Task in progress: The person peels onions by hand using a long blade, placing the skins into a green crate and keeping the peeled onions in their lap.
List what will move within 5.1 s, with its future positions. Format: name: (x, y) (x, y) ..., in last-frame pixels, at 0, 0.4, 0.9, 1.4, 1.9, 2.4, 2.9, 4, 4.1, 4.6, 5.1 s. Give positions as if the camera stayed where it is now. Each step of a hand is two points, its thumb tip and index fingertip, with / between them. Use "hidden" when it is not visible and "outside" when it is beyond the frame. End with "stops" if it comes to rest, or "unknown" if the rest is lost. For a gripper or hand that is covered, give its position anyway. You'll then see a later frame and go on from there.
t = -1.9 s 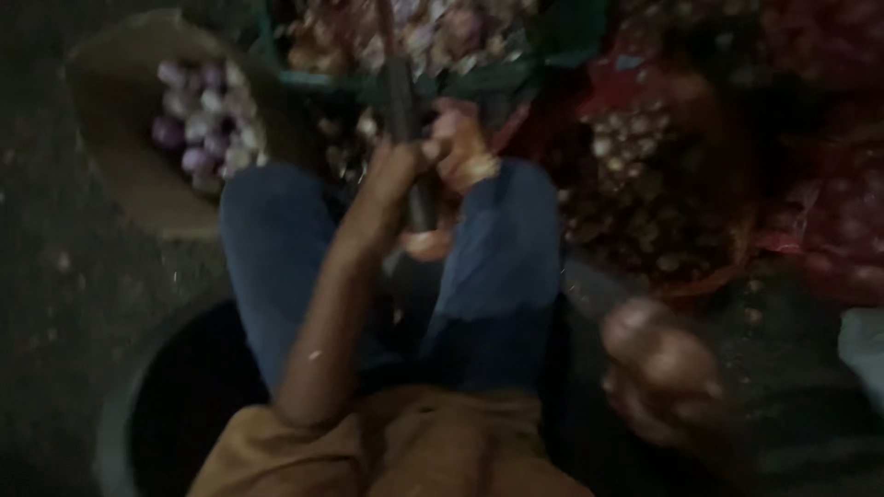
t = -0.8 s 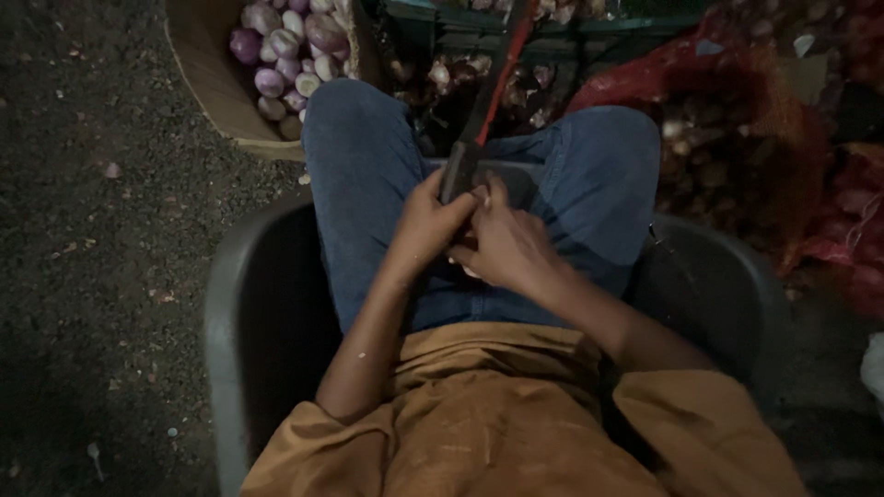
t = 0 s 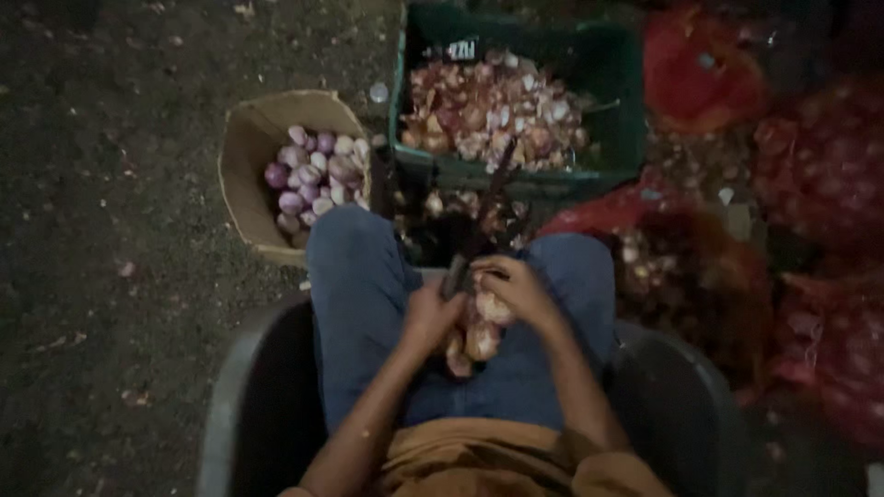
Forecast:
long black and red blade: (483, 221) (467, 208) (490, 212) (536, 203) outside (806, 255) (776, 206) (776, 199) (773, 197) (773, 199) (697, 229)
bunch of reddish unpeeled onions: (483, 318) (469, 329) (455, 348) (442, 325) stops
pair of onions, one pale and one reddish: hidden hidden hidden hidden hidden hidden hidden hidden hidden (640, 320) (659, 457)
left hand: (463, 292)/(452, 278) (459, 286)/(448, 274) (463, 293)/(455, 276) (500, 281)/(495, 280) outside (776, 287)/(761, 280) (780, 236)/(771, 238) (777, 230)/(766, 233) (776, 229)/(763, 231) (775, 227)/(766, 228) (709, 273)/(706, 276)
right hand: (478, 275)/(475, 265) (477, 303)/(480, 287) (476, 297)/(477, 280) (762, 480)/(773, 461) (757, 425)/(779, 408) (706, 370)/(686, 376) (688, 278)/(688, 282) (648, 280)/(650, 282) (646, 281)/(649, 282) (644, 287)/(648, 285) (620, 366)/(622, 362)

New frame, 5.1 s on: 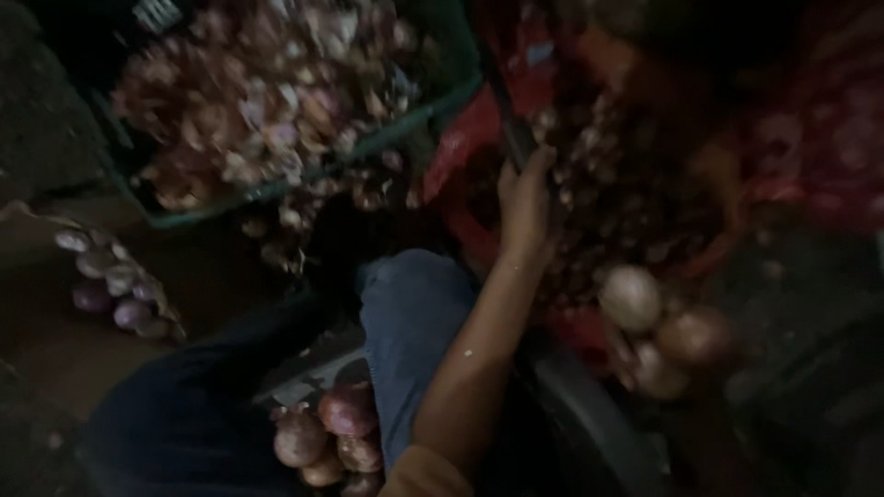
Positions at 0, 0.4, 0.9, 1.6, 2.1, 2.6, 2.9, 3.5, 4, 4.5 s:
long black and red blade: (497, 86) (509, 252) (349, 283) (70, 283) (35, 262) outside (84, 90) (27, 135) (17, 160) (75, 171)
pair of onions, one pale and one reddish: (641, 329) outside outside outside (322, 482) stops
single pinkish onion: (695, 335) hidden hidden hidden (334, 448) (155, 270) (227, 245) (119, 198) (107, 227) (161, 202)
left hand: (547, 150)/(548, 152) (524, 335)/(518, 309) (389, 360)/(390, 346) (72, 283)/(101, 265) (85, 292)/(107, 273) (102, 260)/(129, 226) (169, 231)/(200, 205) (43, 202)/(92, 158) (38, 215)/(71, 199) (114, 186)/(139, 173)
right hand: (545, 270)/(554, 253) (501, 418)/(506, 397) outside outside/(291, 482) (270, 388)/(265, 369) (55, 204)/(65, 164) (143, 175)/(154, 166) (104, 223)/(138, 198) (129, 254)/(154, 237) (142, 259)/(162, 245)

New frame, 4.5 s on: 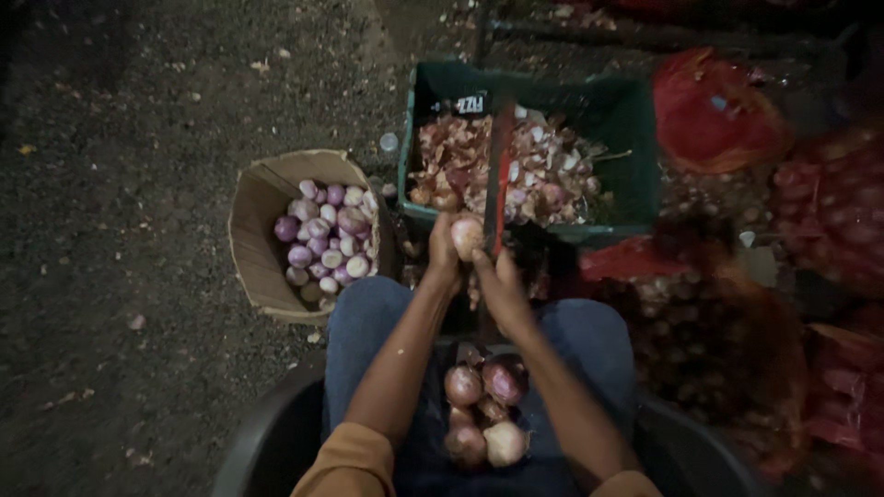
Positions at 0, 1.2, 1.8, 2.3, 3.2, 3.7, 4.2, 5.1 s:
long black and red blade: (497, 207) (472, 176) (523, 195) (493, 205) (480, 203) (481, 207) (502, 184) (450, 191)
single pinkish onion: (467, 236) (492, 243) (458, 216) (462, 231) (472, 239) (481, 241) (483, 225) (438, 225)
left hand: (455, 213)/(478, 220) (467, 224)/(474, 231) (434, 196)/(468, 206) (446, 208)/(468, 211) (453, 220)/(472, 218) (460, 217)/(482, 223) (470, 207)/(471, 214) (409, 207)/(433, 206)
right hand: (473, 254)/(471, 255) (498, 240)/(499, 242) (515, 232)/(506, 243) (483, 263)/(478, 263) (475, 262)/(464, 259) (481, 257)/(469, 263) (520, 231)/(514, 235) (466, 252)/(472, 250)

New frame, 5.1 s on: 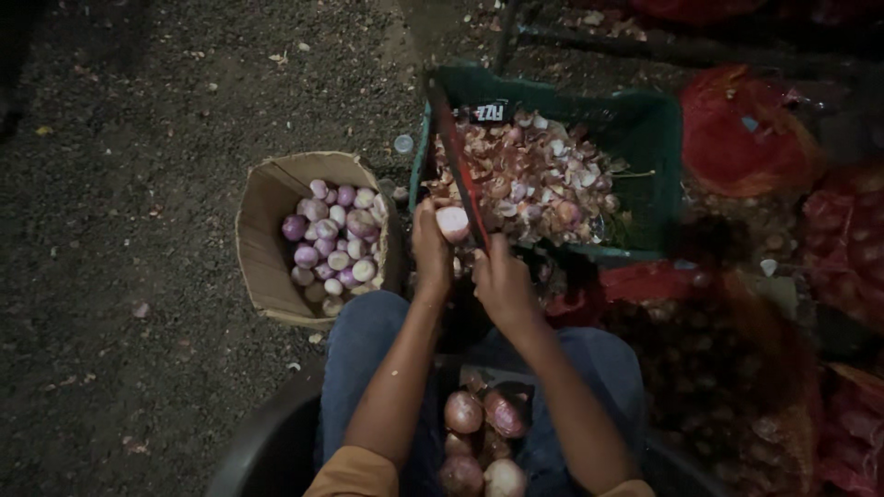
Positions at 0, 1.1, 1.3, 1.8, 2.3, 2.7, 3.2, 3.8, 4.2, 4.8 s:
long black and red blade: (467, 191) (454, 207) (454, 200) (506, 183) (541, 176) (466, 187) (546, 179) (459, 190) (469, 188) (574, 185)
single pinkish onion: (452, 224) (445, 219) (447, 216) (458, 217) (469, 226) stops
left hand: (424, 203)/(448, 203) (412, 199)/(447, 199) (422, 198)/(452, 199) (426, 201)/(460, 201) (445, 202)/(475, 214) (432, 202)/(475, 213) (432, 204)/(469, 216) (435, 207)/(474, 216) (435, 207)/(475, 217) (435, 210)/(467, 218)
right hand: (478, 254)/(484, 252) (476, 281)/(492, 263) (474, 275)/(490, 254) (482, 253)/(499, 255) (511, 234)/(528, 226) (489, 254)/(502, 217) (532, 231)/(546, 214) (486, 258)/(499, 216) (487, 260)/(501, 218) (542, 226)/(548, 224)

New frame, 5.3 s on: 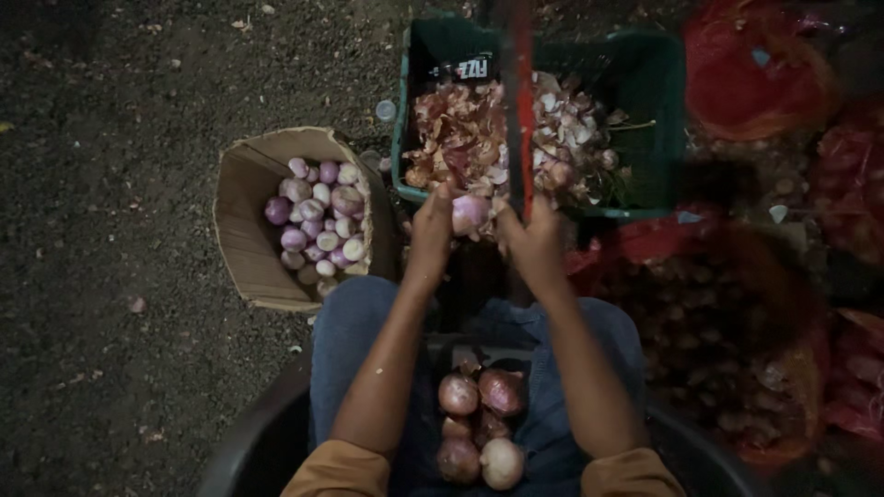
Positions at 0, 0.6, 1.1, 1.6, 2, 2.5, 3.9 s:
long black and red blade: (521, 145) (527, 152) (568, 147) (614, 138) (486, 153) (434, 175) (449, 175)
single pinkish onion: (468, 213) (462, 204) (495, 217) (461, 200) (456, 219) (451, 240) (455, 235)
left hand: (441, 188)/(469, 195) (467, 205)/(469, 193) (498, 232)/(492, 200) (478, 210)/(452, 186) (437, 191)/(457, 189) (444, 200)/(464, 197) (444, 198)/(461, 191)
right hand: (500, 206)/(507, 205) (516, 197)/(512, 192) (536, 192)/(533, 186) (568, 171)/(575, 170) (502, 213)/(501, 207) (464, 244)/(485, 225) (475, 234)/(485, 223)

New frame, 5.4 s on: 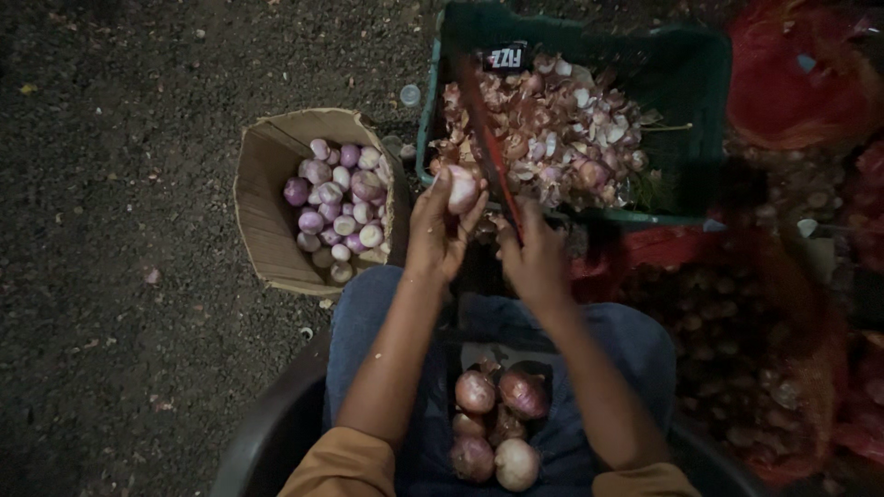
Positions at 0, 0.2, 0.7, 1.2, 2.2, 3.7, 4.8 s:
long black and red blade: (492, 159) (461, 158) (466, 165) (513, 169) (483, 179) (444, 185) (454, 178)
single pinkish onion: (461, 189) (460, 190) (466, 196) (472, 204) (468, 205) (468, 201) (477, 206)
left hand: (441, 170)/(463, 172) (434, 173)/(459, 171) (442, 174)/(469, 185) (456, 176)/(479, 192) (451, 181)/(476, 193) (447, 192)/(453, 189) (456, 189)/(460, 189)
right hand: (501, 224)/(511, 204) (491, 227)/(498, 205) (484, 237)/(490, 201) (513, 221)/(515, 181) (505, 232)/(505, 186) (493, 242)/(492, 187) (501, 240)/(496, 188)

